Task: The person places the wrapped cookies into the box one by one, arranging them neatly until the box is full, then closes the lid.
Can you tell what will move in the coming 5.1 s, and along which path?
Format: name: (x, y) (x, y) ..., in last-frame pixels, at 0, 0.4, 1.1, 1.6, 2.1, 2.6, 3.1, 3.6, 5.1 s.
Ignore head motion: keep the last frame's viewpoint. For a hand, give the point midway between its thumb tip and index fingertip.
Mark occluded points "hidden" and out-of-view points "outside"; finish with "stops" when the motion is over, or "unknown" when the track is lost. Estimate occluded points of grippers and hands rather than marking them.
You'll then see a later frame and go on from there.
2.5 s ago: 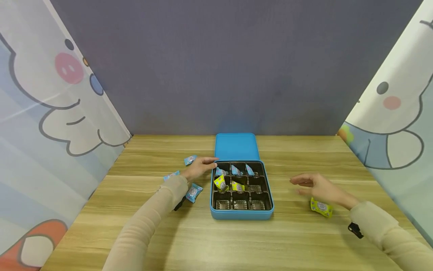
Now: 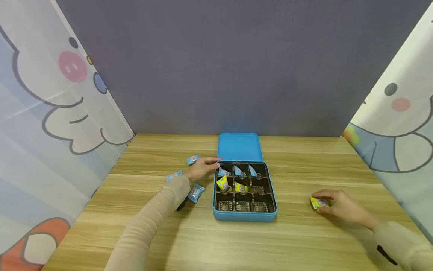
yellow wrapped cookie: (319, 202) (311, 195) (291, 182) (281, 177) (272, 175) (263, 175) (259, 180) (259, 183) (257, 188)
right hand: (318, 207) (310, 199) (290, 187) (279, 180) (268, 177) (259, 177) (256, 182) (256, 186) (256, 186)

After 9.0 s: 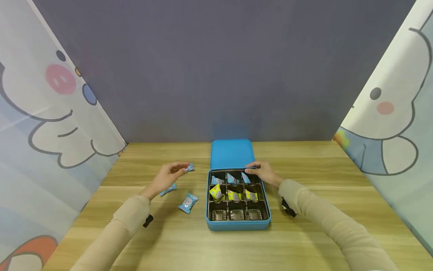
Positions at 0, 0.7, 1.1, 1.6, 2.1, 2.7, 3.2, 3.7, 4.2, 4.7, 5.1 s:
blue wrapped cookie: (187, 168) (187, 168) (187, 167) (187, 167) (188, 166) (193, 162) (203, 166) (207, 174) (210, 184) (210, 193) (210, 198)
left hand: (185, 168) (184, 166) (186, 168) (186, 169) (188, 169) (194, 164) (204, 168) (209, 176) (212, 187) (210, 197) (212, 202)

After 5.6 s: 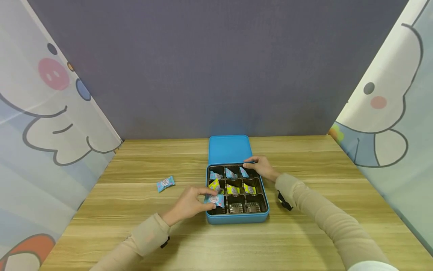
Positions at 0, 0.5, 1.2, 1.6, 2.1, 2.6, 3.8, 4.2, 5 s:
left hand: (216, 205) (218, 208) (223, 209) (222, 210) (222, 210) (218, 204) (170, 181) (162, 182) (162, 188)

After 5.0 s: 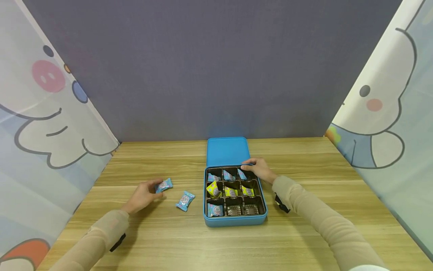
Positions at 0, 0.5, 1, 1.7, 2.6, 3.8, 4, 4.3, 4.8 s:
blue wrapped cookie: (164, 185) (164, 186) (164, 186) (172, 184) (188, 183) (215, 191) (217, 191) (219, 193) (222, 196)
left hand: (159, 190) (159, 190) (159, 189) (168, 188) (186, 186) (214, 193) (216, 194) (219, 196) (223, 200)

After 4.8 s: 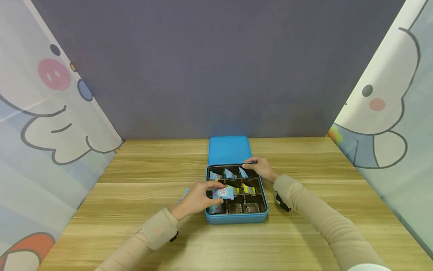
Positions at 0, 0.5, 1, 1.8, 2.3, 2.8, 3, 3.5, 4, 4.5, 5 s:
blue wrapped cookie: (223, 193) (228, 199) (231, 203) stops
left hand: (224, 198) (229, 203) (233, 206) (238, 207) (239, 207) (239, 207) (238, 207) (238, 206) (236, 206) (229, 204) (210, 192)

